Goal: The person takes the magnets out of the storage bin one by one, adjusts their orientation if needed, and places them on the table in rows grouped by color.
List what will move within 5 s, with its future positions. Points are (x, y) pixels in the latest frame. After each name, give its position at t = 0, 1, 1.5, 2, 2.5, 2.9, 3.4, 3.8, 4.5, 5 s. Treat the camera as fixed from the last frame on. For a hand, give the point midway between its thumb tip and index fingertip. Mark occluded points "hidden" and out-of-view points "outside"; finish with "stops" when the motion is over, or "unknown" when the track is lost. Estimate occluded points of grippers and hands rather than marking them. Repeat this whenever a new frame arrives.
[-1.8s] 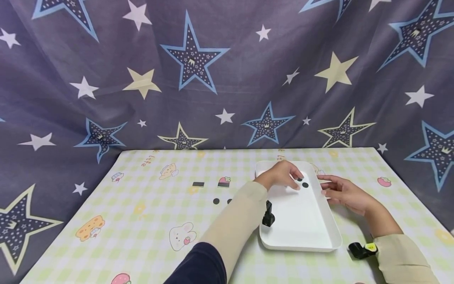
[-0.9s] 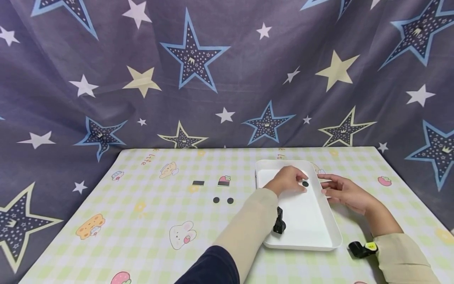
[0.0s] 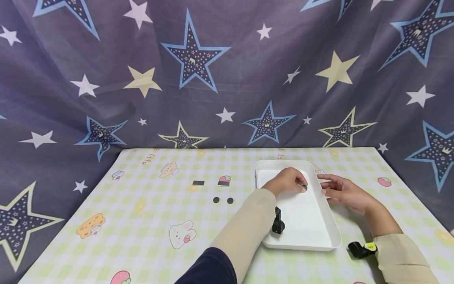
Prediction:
round black magnet: (304, 186) (299, 182) (297, 178) (292, 173) (282, 171) (273, 173) (264, 172) (258, 172) (246, 172) (237, 175)
left hand: (298, 188) (292, 182) (290, 179) (287, 174) (277, 172) (268, 173) (260, 172) (254, 173) (242, 173) (233, 175)

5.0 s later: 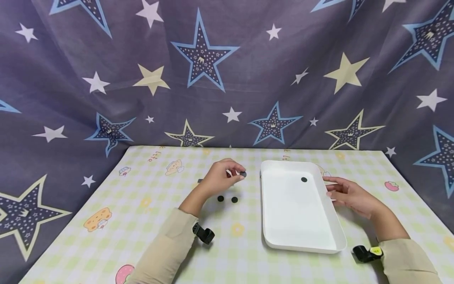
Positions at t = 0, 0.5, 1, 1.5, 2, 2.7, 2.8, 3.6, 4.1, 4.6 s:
round black magnet: (243, 174) (231, 175) (222, 178) (214, 182) (208, 190) (206, 196) stops
left hand: (238, 174) (228, 176) (218, 178) (211, 183) (203, 192) (202, 194) (202, 193) (210, 186) (219, 187) (226, 187)

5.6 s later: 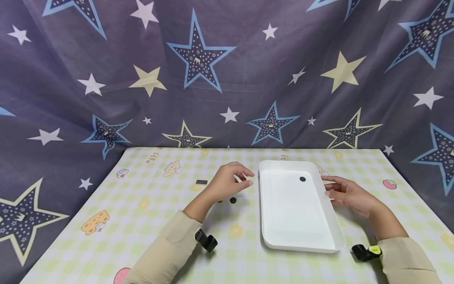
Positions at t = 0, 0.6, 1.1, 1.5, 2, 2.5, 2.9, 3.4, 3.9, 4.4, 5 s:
left hand: (247, 179) (262, 175) (271, 171) (278, 171) (287, 172) (294, 172) (296, 172) (296, 174) (295, 178) (295, 178) (297, 182)

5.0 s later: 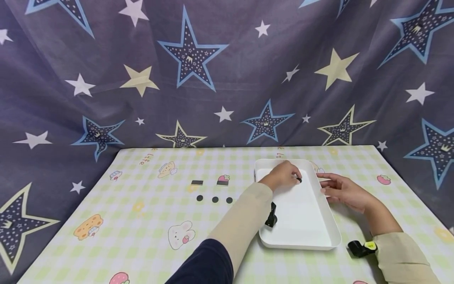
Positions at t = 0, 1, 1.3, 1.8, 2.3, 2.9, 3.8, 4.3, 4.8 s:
round black magnet: (299, 179) (296, 177) (299, 179) (295, 175) (290, 173) (279, 171) (264, 176) (257, 178) (249, 180)
left hand: (293, 180) (290, 178) (292, 179) (289, 176) (284, 173) (274, 172) (260, 176) (252, 179) (245, 181)

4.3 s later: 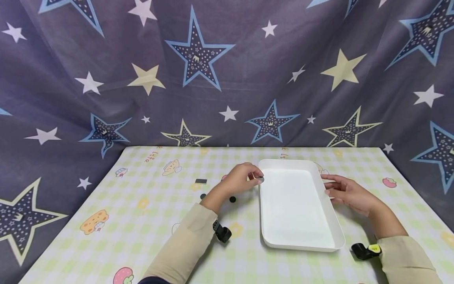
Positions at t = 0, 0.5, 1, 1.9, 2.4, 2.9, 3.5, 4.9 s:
round black magnet: (261, 178) (253, 179) (244, 181) (229, 181) (218, 183) (205, 183) (196, 184) (195, 195)
left hand: (256, 179) (249, 181) (239, 181) (224, 182) (213, 183) (201, 183) (193, 184) (191, 194)

